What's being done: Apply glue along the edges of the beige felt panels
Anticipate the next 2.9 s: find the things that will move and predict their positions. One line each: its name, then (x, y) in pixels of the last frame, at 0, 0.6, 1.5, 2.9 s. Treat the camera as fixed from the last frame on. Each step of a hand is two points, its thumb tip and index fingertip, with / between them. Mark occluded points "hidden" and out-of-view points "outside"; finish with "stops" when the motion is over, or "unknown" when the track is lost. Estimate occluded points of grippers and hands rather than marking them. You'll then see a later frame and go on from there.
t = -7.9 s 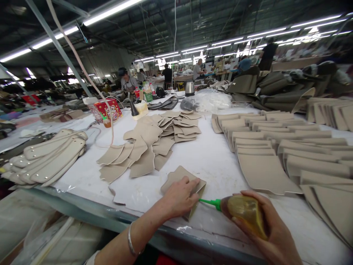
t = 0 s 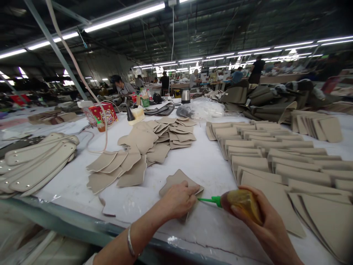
amber glue bottle with green nozzle: (240, 205) (234, 223) (241, 211) (244, 206)
right hand: (233, 206)/(239, 191) (230, 219)/(233, 202) (232, 216)/(238, 200) (237, 205)/(245, 192)

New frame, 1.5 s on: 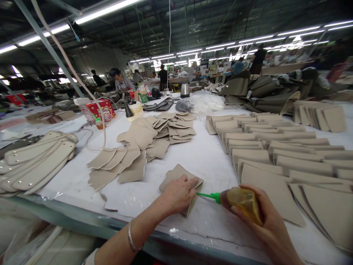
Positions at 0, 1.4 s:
right hand: (233, 208)/(238, 192) (237, 198)/(245, 184)

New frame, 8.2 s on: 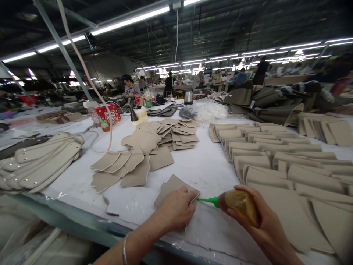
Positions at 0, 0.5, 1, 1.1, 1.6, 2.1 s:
amber glue bottle with green nozzle: (239, 205) (238, 207) (233, 226) (234, 218) (233, 224) (234, 219)
right hand: (230, 204)/(235, 188) (231, 208)/(234, 192) (229, 220)/(231, 202) (229, 221)/(231, 203) (229, 225)/(232, 205) (229, 222)/(231, 202)

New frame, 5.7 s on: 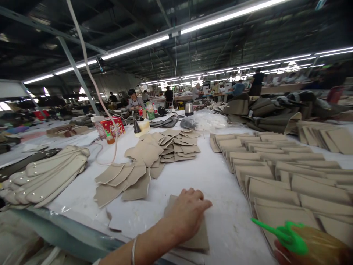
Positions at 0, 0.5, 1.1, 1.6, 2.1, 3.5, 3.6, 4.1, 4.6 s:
amber glue bottle with green nozzle: hidden hidden (252, 223) (230, 213) (233, 212) (232, 230) (230, 238) (235, 230) (236, 227)
beige felt panel: (187, 223) (186, 222) (179, 208) (176, 207) (177, 207) (177, 211) stops
left hand: (202, 216)/(207, 212) (202, 225)/(196, 208) (190, 214)/(194, 215) (190, 213)/(201, 206) (191, 213)/(201, 208) (189, 212)/(198, 202) stops

